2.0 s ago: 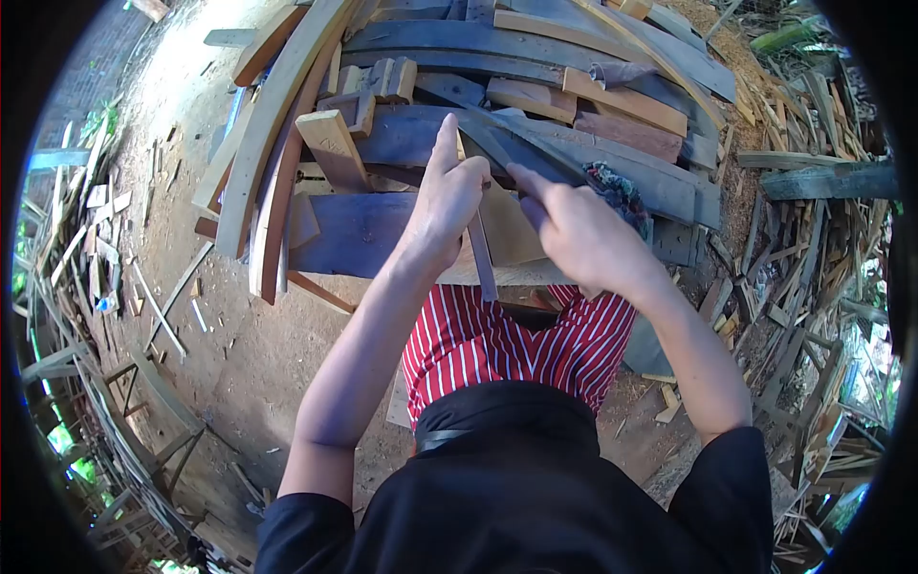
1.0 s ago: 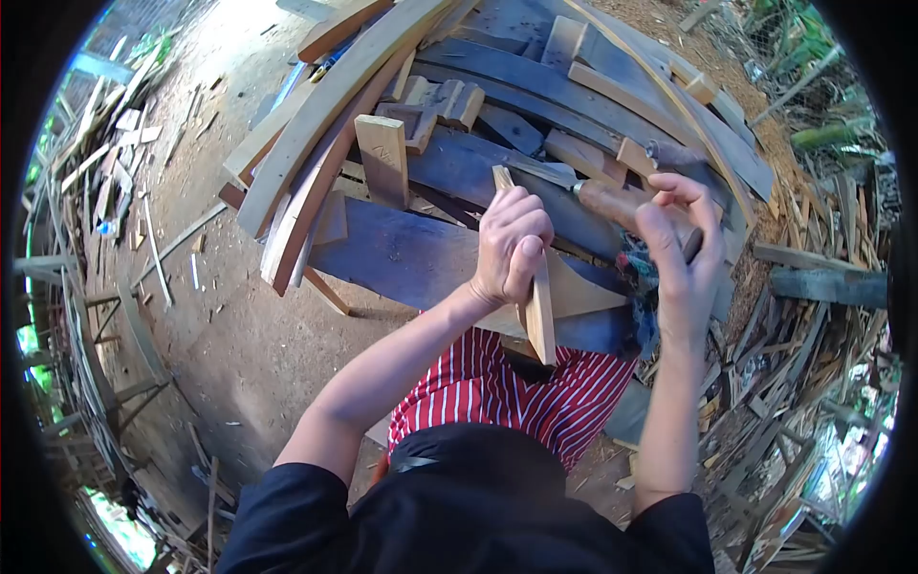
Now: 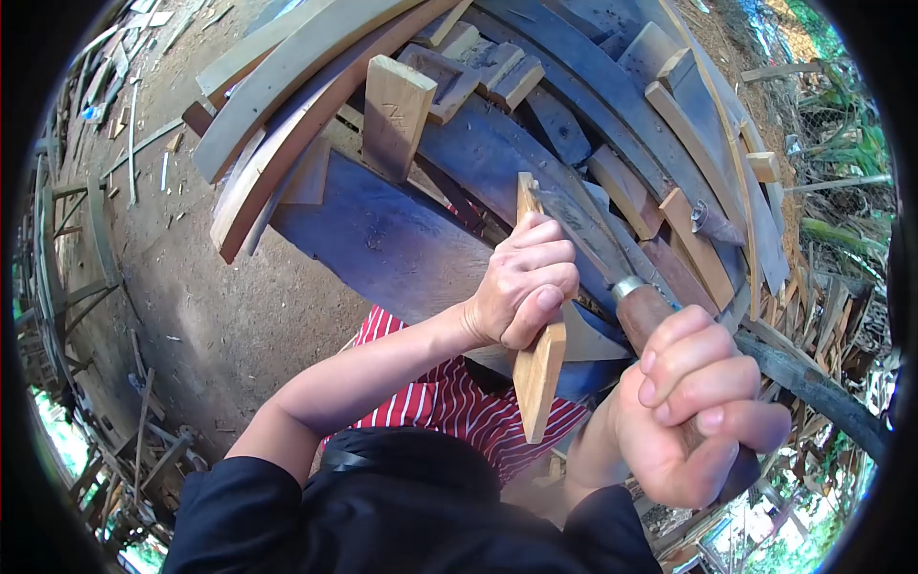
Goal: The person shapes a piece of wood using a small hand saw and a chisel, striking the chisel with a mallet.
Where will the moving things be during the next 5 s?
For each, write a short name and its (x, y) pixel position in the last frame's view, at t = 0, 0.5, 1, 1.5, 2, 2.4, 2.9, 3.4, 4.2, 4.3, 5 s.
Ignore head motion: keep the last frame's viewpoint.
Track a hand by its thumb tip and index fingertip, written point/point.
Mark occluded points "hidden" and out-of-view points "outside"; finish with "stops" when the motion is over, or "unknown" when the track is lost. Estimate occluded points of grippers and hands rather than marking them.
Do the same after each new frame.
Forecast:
angled wooden workpiece: (545, 327) (541, 331) (548, 333) (551, 316) (559, 326) (553, 326) (554, 326) (553, 327) (498, 310) (483, 306) (444, 245)
wooden-handled chisel: (641, 304) (626, 282) (638, 257) (639, 221) (630, 217) (637, 216) (638, 217) (595, 202) (680, 310) (653, 321) (674, 417)
left hand: (565, 297)/(552, 295) (561, 297)/(548, 298) (576, 267)/(562, 287) (588, 257)/(569, 284) (603, 260)/(576, 287) (604, 262)/(576, 288) (603, 262)/(577, 289) (597, 268)/(570, 291) (437, 288)/(454, 235) (430, 268)/(448, 220) (539, 288)/(557, 224)
right hand: (724, 458)/(712, 425) (729, 397)/(718, 388) (774, 329)/(756, 313) (798, 281)/(764, 286) (802, 252)/(760, 282) (807, 256)/(766, 269) (790, 241)/(742, 267) (751, 228)/(710, 235) (718, 403)/(713, 322) (686, 398)/(688, 322) (631, 498)/(673, 440)

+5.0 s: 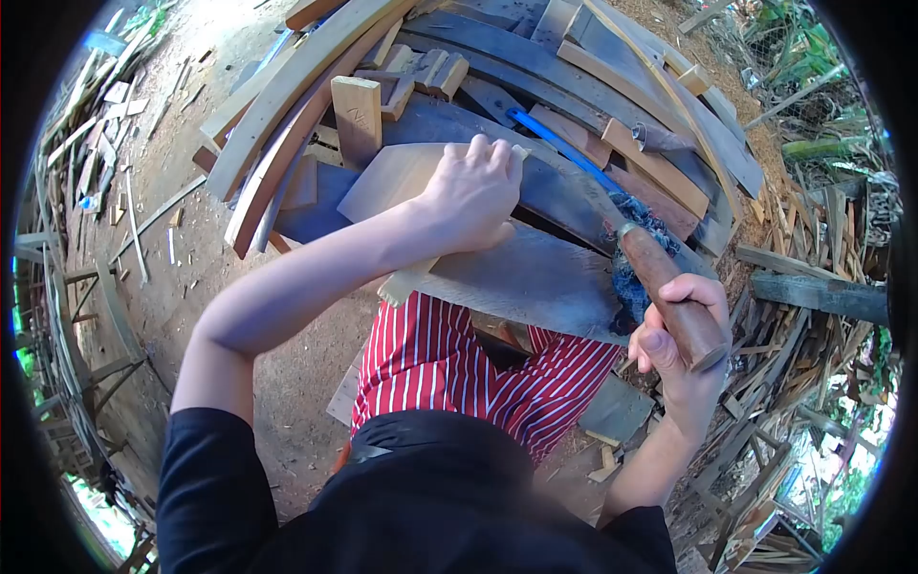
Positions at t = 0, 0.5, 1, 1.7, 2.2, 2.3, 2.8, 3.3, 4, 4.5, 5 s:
angled wooden workpiece: (416, 208) (407, 203) (416, 190) (408, 225) (398, 220) (398, 219) (401, 218) (400, 217) (397, 216) (396, 215) (387, 214)
wooden-handled chisel: (643, 255) (579, 277) (587, 278) (543, 331) (527, 331) (526, 332) (525, 330) (518, 328) (517, 325) (541, 334) (517, 311)
left hand: (506, 225)/(505, 168) (478, 222)/(515, 194) (452, 239)/(500, 208) (469, 280)/(475, 256) (467, 276)/(467, 253) stops
right hand: (636, 351)/(664, 293) (593, 401)/(586, 331) (587, 332)/(577, 289) (550, 363)/(556, 325) (534, 367)/(534, 332) (531, 368)/(531, 333) (526, 367)/(532, 327) (521, 367)/(526, 330) (520, 364)/(524, 326) (544, 350)/(540, 314) (527, 343)/(525, 304)

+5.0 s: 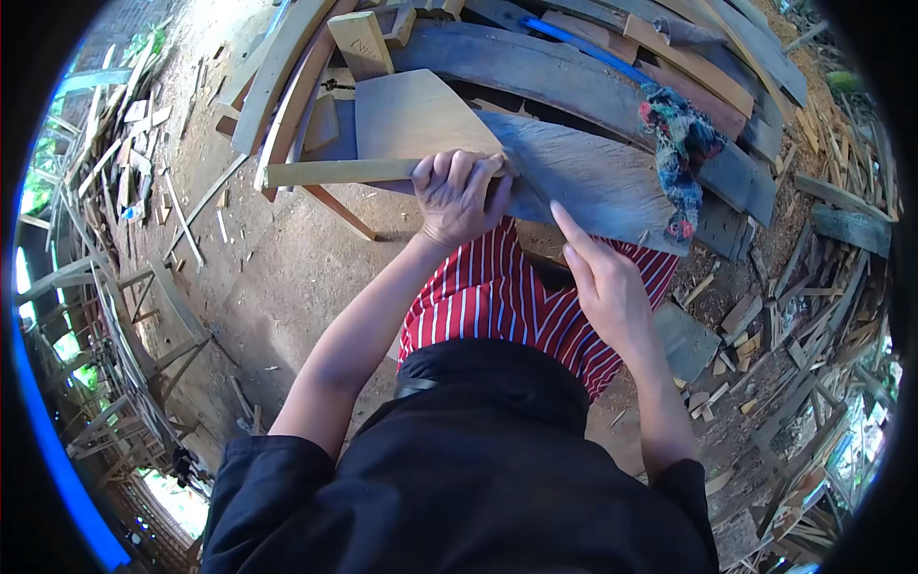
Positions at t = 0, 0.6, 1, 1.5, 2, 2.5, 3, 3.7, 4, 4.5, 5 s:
wooden-handled chisel: (552, 212) (554, 225) (572, 235) (562, 230) (588, 225) (584, 224) (581, 230) (558, 234) (562, 244) (565, 233) (582, 246)
left hand: (502, 179)/(497, 161) (500, 183)/(497, 161) (504, 179)/(499, 159) (506, 181)/(501, 165) (513, 180)/(519, 154) (517, 180)/(527, 160) (501, 180)/(510, 161) (499, 185)/(506, 180) (502, 193)/(506, 186) stops
right hand: (568, 250)/(559, 202) (569, 271)/(565, 221) (579, 246)/(569, 206) (572, 247)/(562, 208) (596, 230)/(582, 196) (594, 234)/(582, 205) (589, 249)/(584, 212) (564, 266)/(562, 225) (569, 277)/(568, 231) (576, 250)/(571, 216) (586, 260)/(574, 250)

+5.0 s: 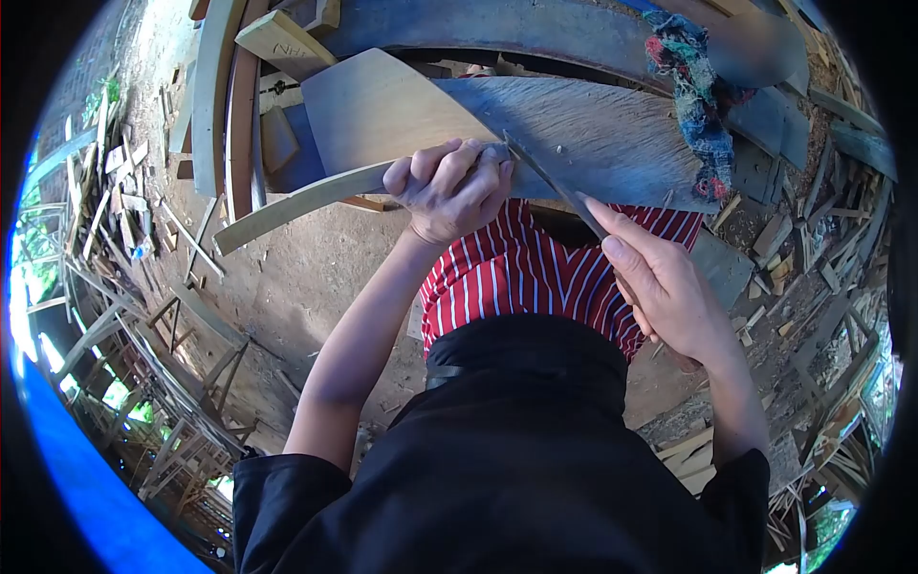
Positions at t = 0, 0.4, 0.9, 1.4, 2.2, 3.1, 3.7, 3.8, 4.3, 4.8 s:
angled wooden workpiece: (370, 125) (367, 130) (364, 132) (373, 126) (369, 126) (357, 132) (345, 140) stops
wooden-handled chisel: (595, 227) (615, 293) (574, 300) (431, 318) (339, 280) (445, 154) (376, 280) (432, 185) (478, 231) (430, 230)
long curved wooden plank: (212, 69) (212, 69) (212, 69) (212, 69) (212, 69) (212, 69) (212, 69) (212, 69) (212, 69) (228, 58)
left hand: (499, 164)/(495, 166) (499, 165)/(497, 166) (495, 168)/(491, 173) (494, 161)/(496, 158) (494, 162)/(492, 160) (501, 174)/(489, 154) (535, 160)/(504, 95) (511, 188)/(475, 119) (536, 279)/(495, 208) (475, 269)/(419, 210)
right hand: (600, 250)/(587, 228) (608, 273)/(582, 233) (641, 215)/(607, 65) unknown

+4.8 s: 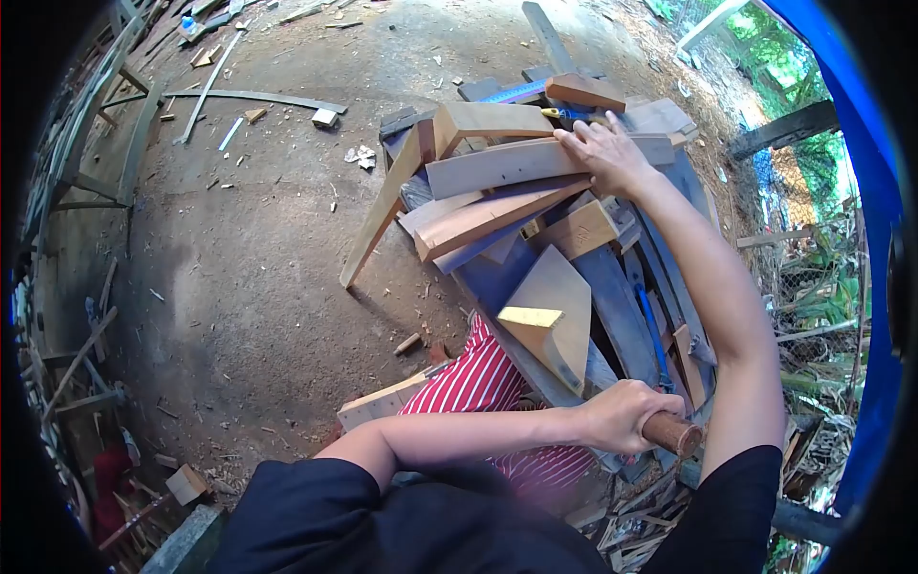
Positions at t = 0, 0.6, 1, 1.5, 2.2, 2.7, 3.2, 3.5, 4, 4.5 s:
wooden-handled chisel: (653, 425) (653, 432) (644, 414) (676, 362) (673, 390) (676, 398) (666, 416) (682, 385) (683, 394) (684, 401)
long curved wooden plank: (545, 159) (788, 413) (699, 463) (711, 477) (698, 463) (734, 508) (718, 475) (721, 486) (708, 486) (708, 491)
left hand: (657, 441)/(671, 422) (659, 448)/(683, 427) (664, 419)/(672, 411) (703, 358)/(708, 347) (693, 403)/(689, 389) (688, 412)/(686, 406) (683, 427)/(681, 418) (692, 405)/(690, 394) (692, 415)/(690, 403) (692, 425)/(687, 410)
right hand: (596, 173)/(560, 129) (761, 432)/(811, 384) (681, 500)/(714, 463) (712, 489)/(728, 444) (682, 480)/(713, 448) (722, 508)/(772, 468) (695, 500)/(735, 469) (708, 502)/(748, 458) (702, 506)/(730, 461) (697, 512)/(728, 469)

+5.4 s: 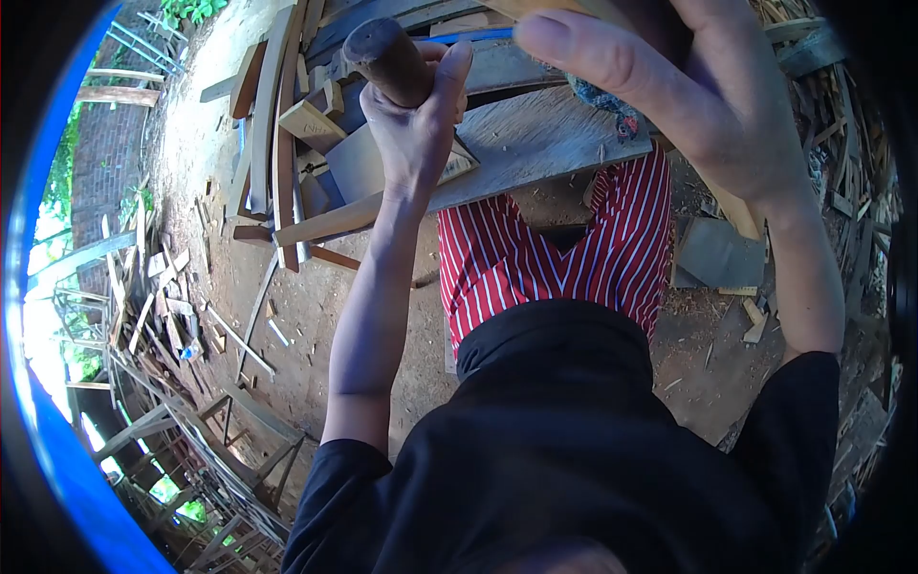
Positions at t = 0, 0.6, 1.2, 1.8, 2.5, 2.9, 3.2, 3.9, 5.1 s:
wooden-handled chisel: (404, 79) (359, 91) (383, 79) (399, 67) (408, 89) (353, 92) (378, 82) (418, 69) (242, 290)
long curved wooden plank: (631, 22) (555, 47) (588, 56) (600, 44) (582, 28) (656, 84) (597, 67) (639, 25) (387, 54)
left hand: (465, 53)/(461, 62) (408, 48)/(407, 57) (438, 46)/(438, 58) (458, 45)/(451, 54) (456, 75)/(447, 79) (386, 43)/(385, 55) (432, 50)/(429, 60) (469, 50)/(466, 62) (238, 242)/(242, 245)
right hand: (532, 97)/outside (595, 131)/outside (586, 120)/outside (578, 83)/outside (548, 60)/outside (598, 43)/outside (588, 94)/outside unknown

